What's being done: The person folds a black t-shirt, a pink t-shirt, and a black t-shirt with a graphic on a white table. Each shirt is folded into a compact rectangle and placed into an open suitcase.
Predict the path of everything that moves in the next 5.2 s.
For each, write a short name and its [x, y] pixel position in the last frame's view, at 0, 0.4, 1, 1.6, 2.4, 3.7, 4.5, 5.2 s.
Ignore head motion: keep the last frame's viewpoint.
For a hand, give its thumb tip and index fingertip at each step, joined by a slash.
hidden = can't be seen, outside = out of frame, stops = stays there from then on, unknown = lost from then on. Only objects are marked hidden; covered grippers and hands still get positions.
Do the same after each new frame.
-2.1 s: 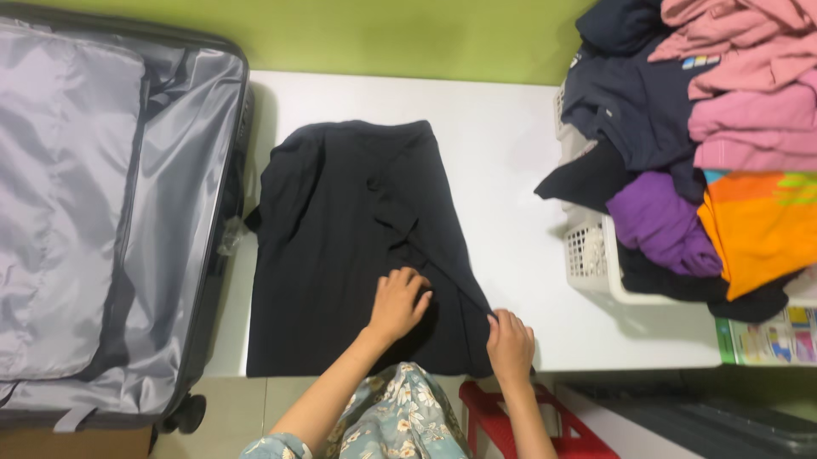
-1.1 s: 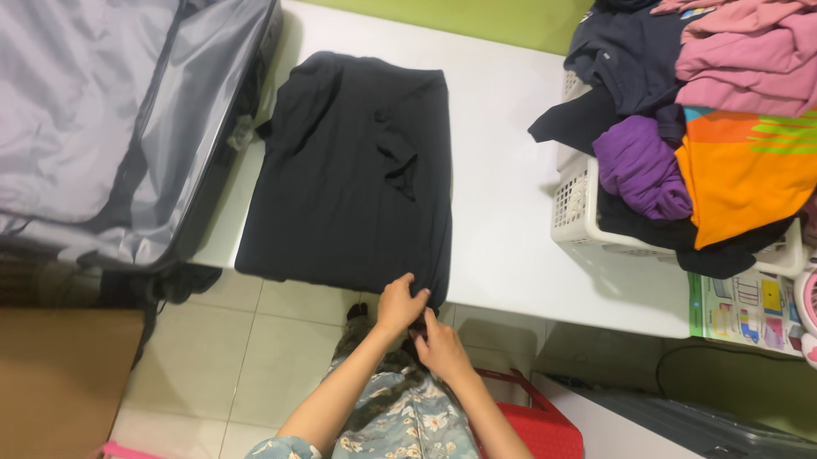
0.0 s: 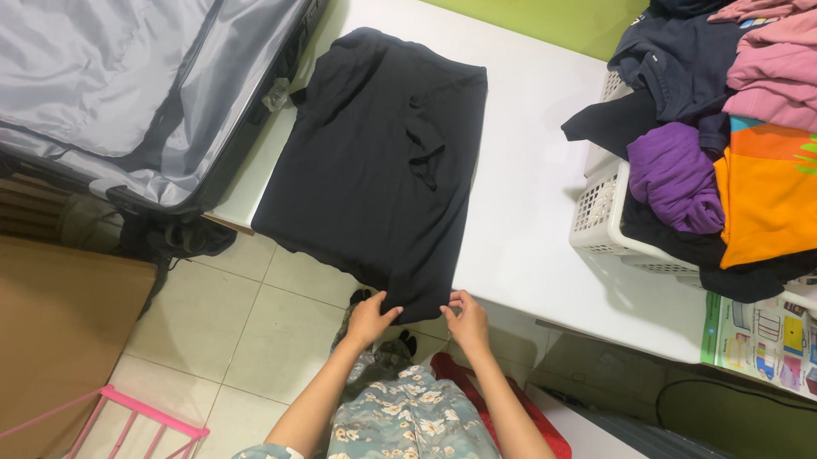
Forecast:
black t-shirt with HOPE graphic: [380, 172] [375, 161] [370, 169] [366, 182] [374, 175] [374, 172] stops
left hand: [400, 308]/[387, 294] [407, 247]/[401, 242] [415, 210]/[401, 204] [409, 147]/[393, 144] [418, 129]/[398, 113] [441, 194]/[443, 175] [395, 187]/[397, 178] [389, 217]/[406, 203]
right hand: [444, 307]/[451, 300] [452, 272]/[455, 275] [463, 227]/[465, 230] [467, 150]/[465, 135] [469, 108]/[474, 102] [466, 142]/[472, 128] [459, 203]/[456, 195] [463, 212]/[459, 203]

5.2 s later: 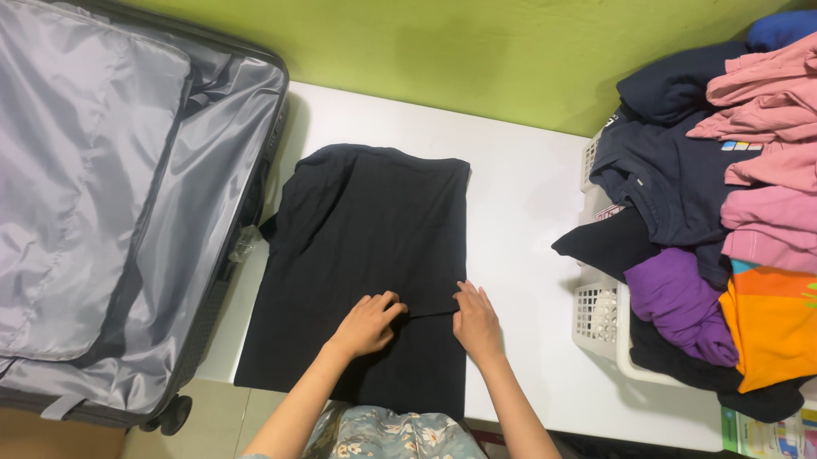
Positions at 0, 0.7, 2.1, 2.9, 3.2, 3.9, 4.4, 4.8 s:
black t-shirt with HOPE graphic: [363, 275] [364, 284] [375, 292] [401, 268] [400, 266] [397, 262] [401, 268] [400, 269]
left hand: [385, 327]/[401, 309] [306, 301]/[286, 278] [339, 249]/[350, 216] [370, 182]/[370, 171] [385, 181]/[380, 166] [370, 168]/[367, 156] [372, 199]/[372, 183] [368, 208]/[363, 182]
right hand: [463, 308]/[457, 298] [383, 312]/[388, 281] [389, 228]/[388, 221] [439, 233]/[443, 236] [427, 240]/[435, 243] [421, 249]/[428, 251] [378, 289]/[378, 281] [371, 294]/[368, 274]

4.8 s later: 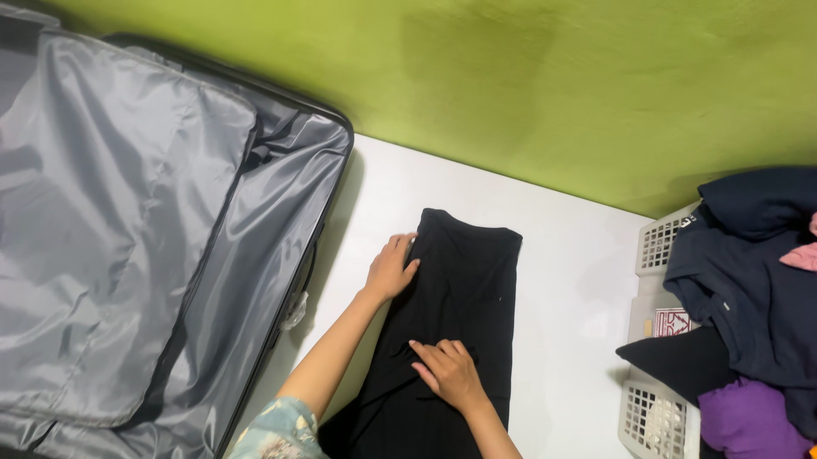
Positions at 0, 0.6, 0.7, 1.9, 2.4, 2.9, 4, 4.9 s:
black t-shirt with HOPE graphic: [447, 338] [440, 346] [439, 351] [448, 361] [457, 333] [452, 338] [454, 380] [457, 360]
left hand: [415, 263]/[413, 236] [382, 353]/[369, 356] [381, 374]/[361, 377] outside [385, 453]/[376, 431] outside/[392, 443] [401, 429]/[403, 416] [429, 358]/[437, 353]
right hand: [415, 363]/[414, 341] [412, 368]/[417, 357] [414, 376]/[415, 359] [425, 449]/[425, 453] [450, 450]/[451, 445] outside [433, 409]/[437, 398] [462, 380]/[465, 369]

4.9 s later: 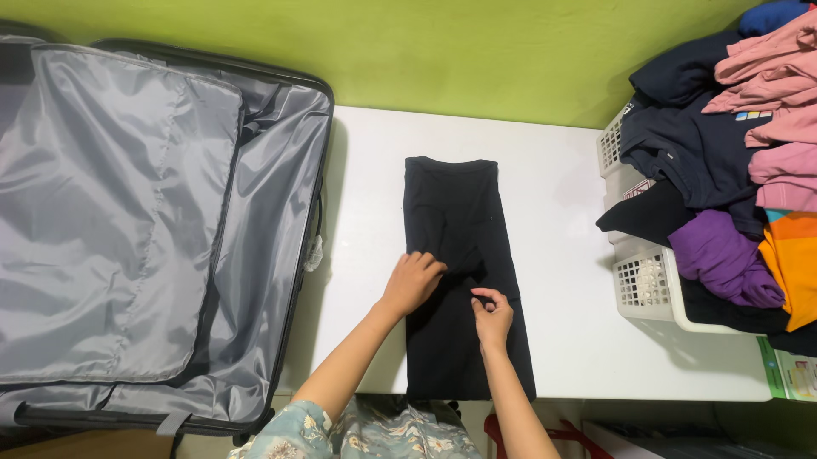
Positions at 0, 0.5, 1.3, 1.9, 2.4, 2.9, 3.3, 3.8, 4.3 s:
left hand: [439, 275]/[444, 268] [419, 278]/[421, 273] [413, 291]/[402, 300] [419, 293]/[409, 268] [412, 232]/[402, 216] [413, 185]/[414, 174] [415, 181]/[415, 171] [407, 214]/[403, 203] [427, 308]/[422, 281]
right hand: [470, 298]/[471, 289] [466, 286]/[469, 253] [487, 300]/[486, 293] [485, 310]/[490, 306] [456, 275]/[468, 261] [446, 267]/[459, 266] [450, 269]/[465, 264] [421, 292]/[425, 286] [450, 333]/[450, 306]

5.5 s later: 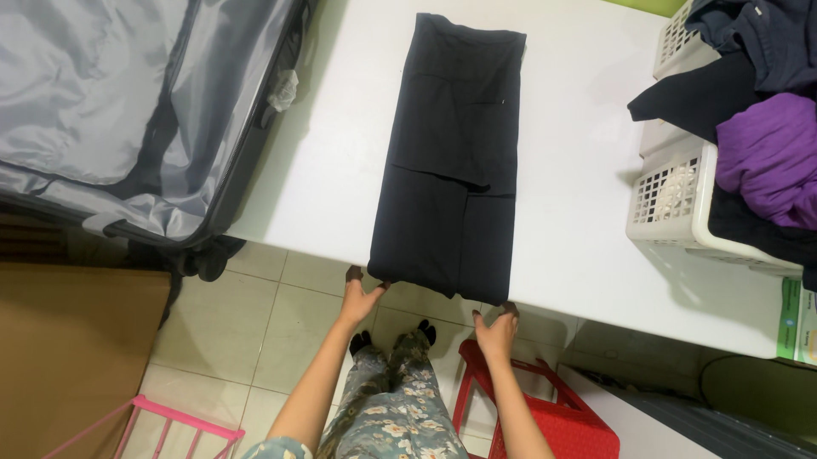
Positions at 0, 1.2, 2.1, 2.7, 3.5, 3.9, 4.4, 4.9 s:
black t-shirt with HOPE graphic: [452, 163] [441, 251] [448, 199] [448, 157] [447, 171] [449, 161] [452, 147] [445, 165]
left hand: [388, 282]/[365, 265] [371, 363]/[360, 345] [394, 182]/[412, 172] [420, 86]/[434, 85] [410, 84]/[396, 82] [402, 145]/[387, 145] [384, 188]/[371, 198] [365, 199]/[351, 196]
right hand: [475, 312]/[501, 304] [478, 378]/[481, 367] [546, 212]/[531, 197] [534, 128]/[521, 116] [519, 96]/[530, 96] [460, 180]/[470, 148] [466, 245]/[471, 187] [434, 269]/[448, 215]

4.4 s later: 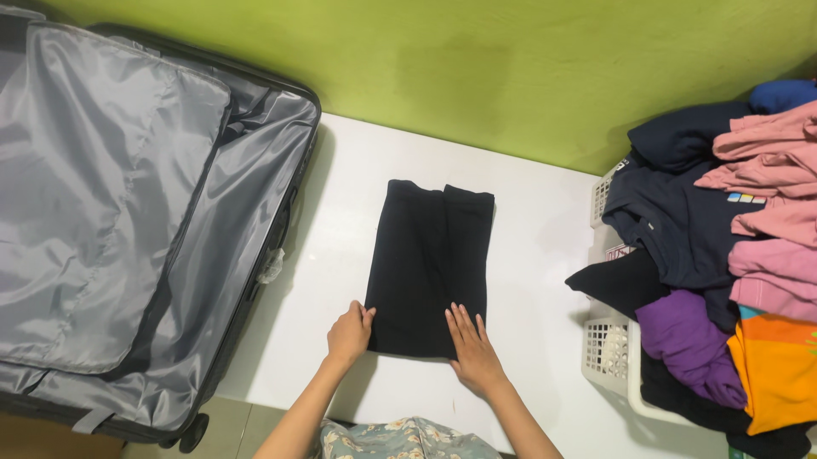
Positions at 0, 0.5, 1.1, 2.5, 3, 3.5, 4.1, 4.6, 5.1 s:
black t-shirt with HOPE graphic: [430, 272] [425, 289] [420, 297] [417, 294] [460, 188] [426, 265] [423, 299] [423, 321] [425, 314]
left hand: [373, 309]/[362, 318] [357, 322]/[344, 320] [414, 299]/[413, 260] [400, 207]/[394, 199] [414, 140]/[410, 125] [354, 325]/[360, 310] [345, 362]/[354, 351] [361, 368]/[353, 362] [367, 392]/[368, 371]
right hand: [448, 362]/[448, 311] [421, 388]/[430, 335] [434, 292]/[446, 257] [465, 237]/[480, 234] [534, 190]/[545, 178] [466, 350]/[460, 337] [442, 394]/[445, 382] [439, 395]/[454, 385] [441, 399]/[439, 383]

